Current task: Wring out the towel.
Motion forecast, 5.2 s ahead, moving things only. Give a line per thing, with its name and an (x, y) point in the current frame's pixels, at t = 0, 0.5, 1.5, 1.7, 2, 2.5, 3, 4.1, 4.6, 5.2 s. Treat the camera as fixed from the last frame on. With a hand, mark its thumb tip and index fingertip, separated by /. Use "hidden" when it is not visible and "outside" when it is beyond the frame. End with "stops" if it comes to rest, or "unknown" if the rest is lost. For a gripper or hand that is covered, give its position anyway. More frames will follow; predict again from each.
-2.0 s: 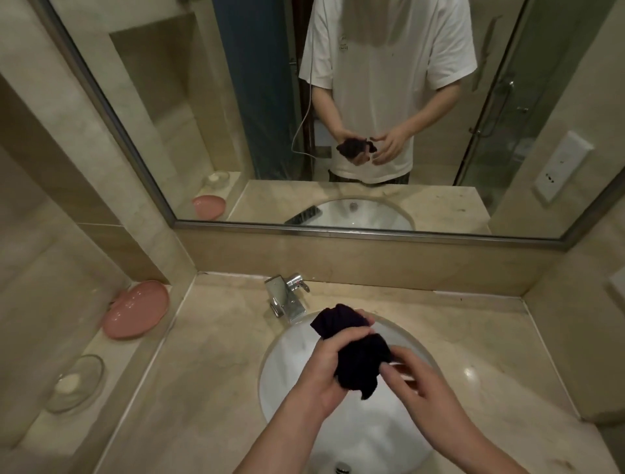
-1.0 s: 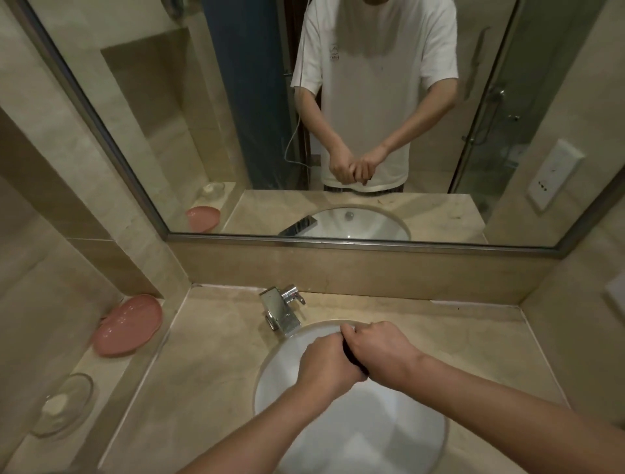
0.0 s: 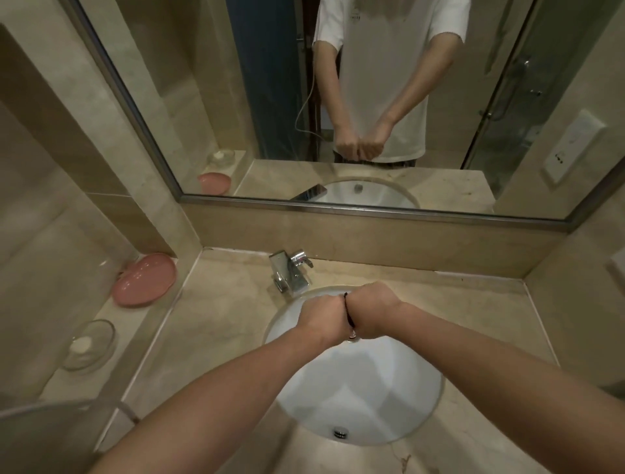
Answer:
dark purple towel: (348, 311) (337, 295) (341, 300) (348, 304) (353, 307) (342, 311) (363, 343) (359, 327) (352, 305) (392, 353)
left hand: (347, 322)/(346, 310) (356, 313)/(351, 311) (342, 306)/(335, 311) (340, 305)/(338, 309) (347, 307)/(346, 307) (366, 331)/(361, 328) (393, 365)/(370, 349) (349, 325)/(346, 319) (366, 328)/(350, 315) (437, 410)/(401, 388)
right hand: (360, 325)/(361, 322) (391, 315)/(353, 276) (356, 296)/(352, 301) (358, 305)/(355, 306) (364, 318)/(362, 315) (392, 322)/(366, 289) (372, 319)/(383, 314) (357, 350)/(364, 345) (395, 334)/(383, 289) (360, 317)/(387, 316)

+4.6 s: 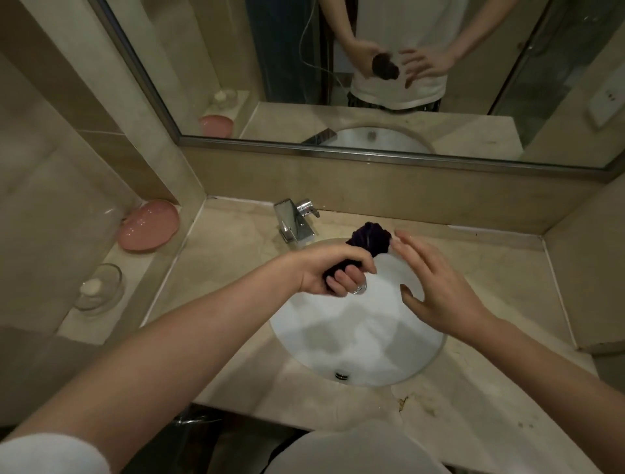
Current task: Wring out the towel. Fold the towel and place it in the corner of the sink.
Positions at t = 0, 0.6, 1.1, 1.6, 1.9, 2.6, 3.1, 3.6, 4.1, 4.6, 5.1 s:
dark purple towel: (358, 252) (401, 297) (374, 287) (364, 271) (366, 271) (329, 260) (328, 299) (369, 287) (335, 271) (283, 292) (283, 284)
left hand: (372, 276)/(357, 263) (448, 354)/(408, 332) (381, 312)/(367, 304) (359, 281)/(352, 284) (357, 284)/(351, 285) (323, 249)/(324, 251) (327, 259)/(332, 280) (336, 318)/(342, 284) (318, 320)/(332, 285) (281, 272)/(300, 270) (242, 269)/(256, 261)
right hand: (402, 284)/(393, 237) (367, 260)/(397, 260) (392, 274)/(385, 278) (380, 259)/(377, 270) (380, 270)/(375, 274) (341, 262)/(339, 261) (354, 274)/(346, 273) (389, 222)/(370, 227) (324, 152)/(322, 155) (330, 284)/(303, 306) (359, 263)/(349, 265)

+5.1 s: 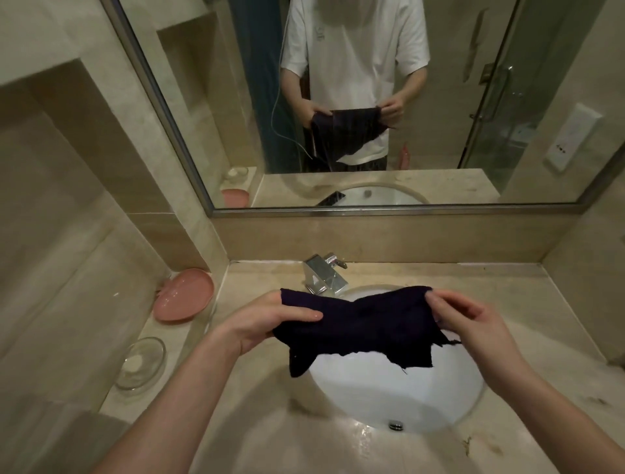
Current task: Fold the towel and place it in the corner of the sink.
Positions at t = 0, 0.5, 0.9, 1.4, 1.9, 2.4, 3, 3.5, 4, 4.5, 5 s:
dark purple towel: (361, 325) (360, 344) (370, 300) (378, 296) (402, 317) (392, 330) (360, 347) (362, 331) (376, 331) (376, 317) (373, 348)
left hand: (323, 316)/(329, 309) (322, 315)/(335, 294) (302, 288)/(307, 284) (300, 253)/(295, 265) (320, 319)/(329, 299) (393, 339)/(399, 325) (354, 315)/(367, 314) (329, 320)/(337, 315) (322, 325)/(309, 287) (321, 307)/(312, 315) (368, 336)/(375, 333)
right hand: (426, 298)/(418, 301) (398, 333)/(381, 333) (439, 301)/(437, 279) (459, 252)/(444, 266) (439, 285)/(431, 275) (376, 277)/(375, 276) (401, 334)/(364, 334) (406, 330)/(402, 318) (426, 322)/(426, 319) (426, 302)/(418, 289) (382, 296)/(391, 286)

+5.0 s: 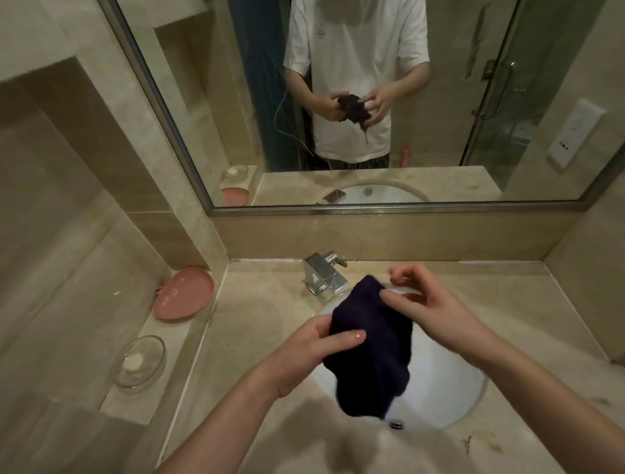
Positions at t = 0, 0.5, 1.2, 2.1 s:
dark purple towel: (371, 347) (339, 368) (292, 360) (179, 286)
left hand: (367, 336)/(374, 332) (329, 355)/(334, 344) (274, 357)/(259, 339) (177, 302)/(165, 290)
right hand: (381, 295)/(390, 285) (346, 357)/(338, 345) (308, 347)/(325, 328) (190, 273)/(186, 261)

